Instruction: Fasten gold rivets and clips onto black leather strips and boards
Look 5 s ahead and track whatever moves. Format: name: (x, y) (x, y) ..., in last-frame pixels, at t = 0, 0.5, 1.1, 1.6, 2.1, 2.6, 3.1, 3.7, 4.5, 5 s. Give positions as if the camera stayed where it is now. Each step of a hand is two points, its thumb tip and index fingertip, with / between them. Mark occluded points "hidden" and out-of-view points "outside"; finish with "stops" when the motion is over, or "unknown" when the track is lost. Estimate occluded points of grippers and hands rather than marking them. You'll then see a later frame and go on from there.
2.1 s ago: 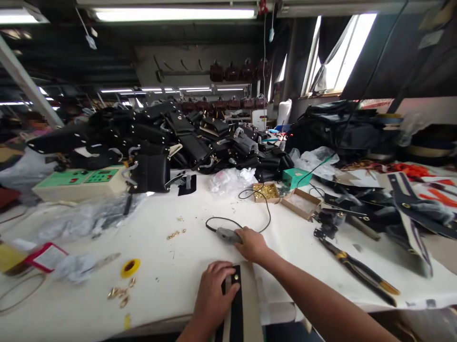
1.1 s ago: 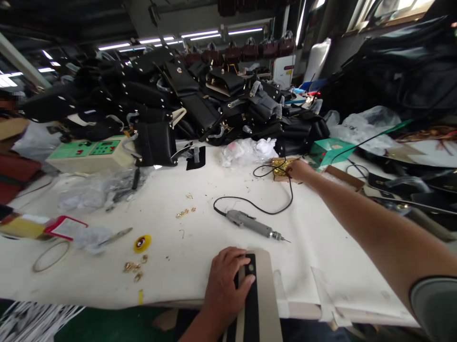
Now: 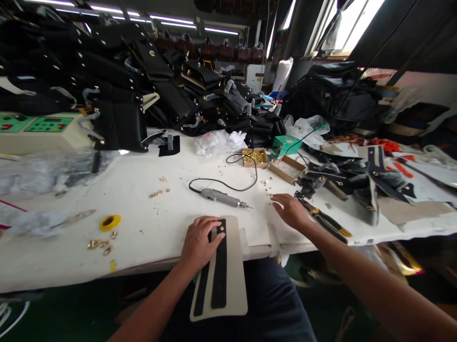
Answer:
right hand: (275, 204)/(270, 201) (283, 196)/(280, 196) (273, 197)/(272, 199) (292, 196)/(290, 196) (291, 205)/(290, 205) (277, 193)/(278, 197) (273, 194)/(274, 196) (289, 197)/(287, 198) (272, 193)/(272, 195) (271, 194)/(273, 195)

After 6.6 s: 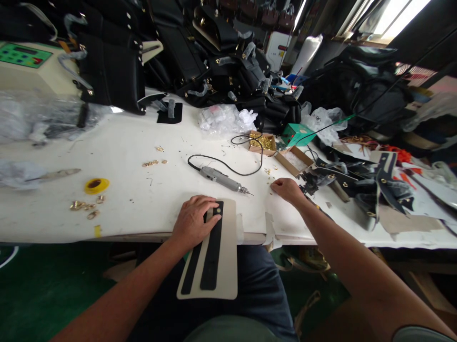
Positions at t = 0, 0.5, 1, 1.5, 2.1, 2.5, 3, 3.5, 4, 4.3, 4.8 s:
right hand: (273, 187)/(274, 190) (293, 181)/(291, 183) (287, 188)/(287, 188) (272, 194)/(273, 198) (273, 193)/(273, 198) (268, 183)/(268, 183) (284, 205)/(287, 208) (299, 201)/(296, 201) (293, 199)/(292, 202) (287, 201)/(286, 203) (290, 199)/(290, 202)

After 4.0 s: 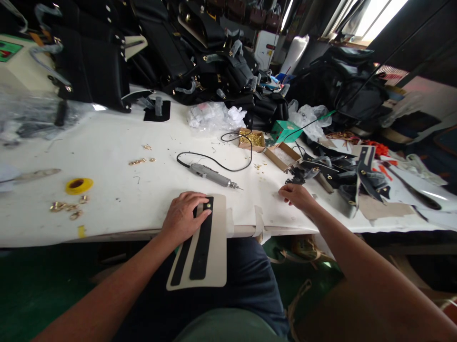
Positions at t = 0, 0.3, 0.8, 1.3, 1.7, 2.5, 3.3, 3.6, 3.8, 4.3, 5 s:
beige board with black leather strips: (200, 240) (200, 240) (200, 241) (198, 241) (201, 243) (200, 242) (201, 248) (213, 222) (205, 217) outside outside
left hand: (208, 210)/(209, 203) (208, 210)/(209, 204) (208, 210)/(209, 204) (208, 210)/(209, 204) (207, 211)/(209, 204) (208, 211)/(209, 204) (207, 215)/(209, 207) (201, 228)/(198, 218) (187, 237)/(180, 221) outside/(157, 299) outside/(104, 337)
right hand: (282, 192)/(280, 196) (275, 195)/(275, 197) (279, 192)/(279, 196) (278, 195)/(278, 197) (277, 195)/(278, 199) (278, 194)/(277, 196) (222, 276)/(213, 284) unknown

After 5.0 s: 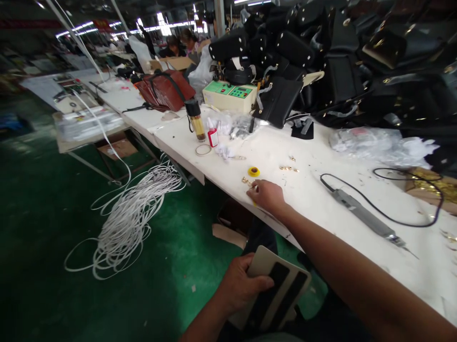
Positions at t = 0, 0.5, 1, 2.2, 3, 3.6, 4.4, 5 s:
beige board with black leather strips: (275, 293) (300, 303) (329, 314) outside outside outside outside outside
gold metal clip: (255, 188) (265, 197) (340, 294) outside outside outside outside outside
right hand: (251, 191)/(253, 188) (263, 197)/(262, 201) (355, 306)/(338, 303) outside outside outside outside outside

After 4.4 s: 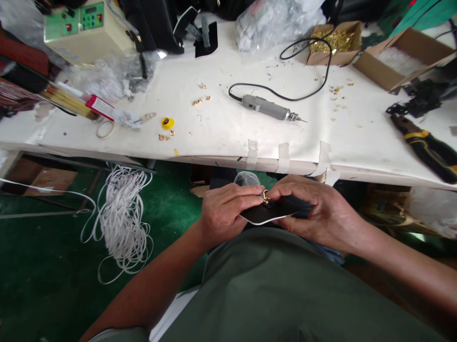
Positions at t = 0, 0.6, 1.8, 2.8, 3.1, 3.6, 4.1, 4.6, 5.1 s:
beige board with black leather strips: (273, 209) (276, 212) (251, 184) (254, 187) (256, 186) (255, 184) (252, 181) (255, 184) (256, 185)
left hand: (259, 209)/(266, 204) (265, 213)/(275, 206) (265, 158)/(262, 157) (266, 157)/(267, 144) (268, 157)/(268, 147) (266, 155)/(267, 146) (265, 153)/(266, 146) (267, 156)/(267, 147) (268, 157)/(267, 147)
right hand: (276, 216)/(271, 204) (282, 212)/(275, 206) (270, 153)/(282, 161) (269, 150)/(273, 153) (270, 147)/(271, 150) (272, 148)/(274, 140) (363, 127)/(362, 126) (359, 125)/(359, 130) (364, 123)/(365, 132)

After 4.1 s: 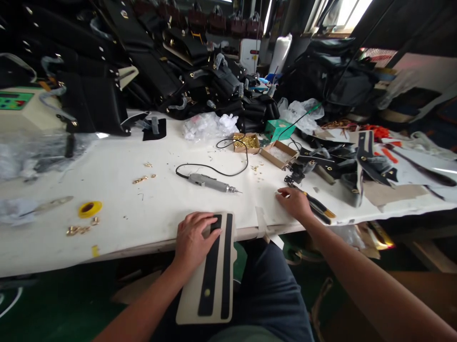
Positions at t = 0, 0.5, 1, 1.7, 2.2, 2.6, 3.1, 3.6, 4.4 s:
grey electric screwdriver: (212, 182) (212, 182) (212, 182) (212, 182) (212, 182) (212, 182) (212, 182) (212, 182) (235, 174)
right hand: (279, 195)/(279, 193) (277, 194)/(279, 195) (279, 192)/(282, 196) (244, 212)/(244, 214) (222, 226)/(223, 228) (220, 226)/(221, 229) (218, 225)/(221, 227) (218, 220)/(219, 224) (221, 177)/(221, 179)

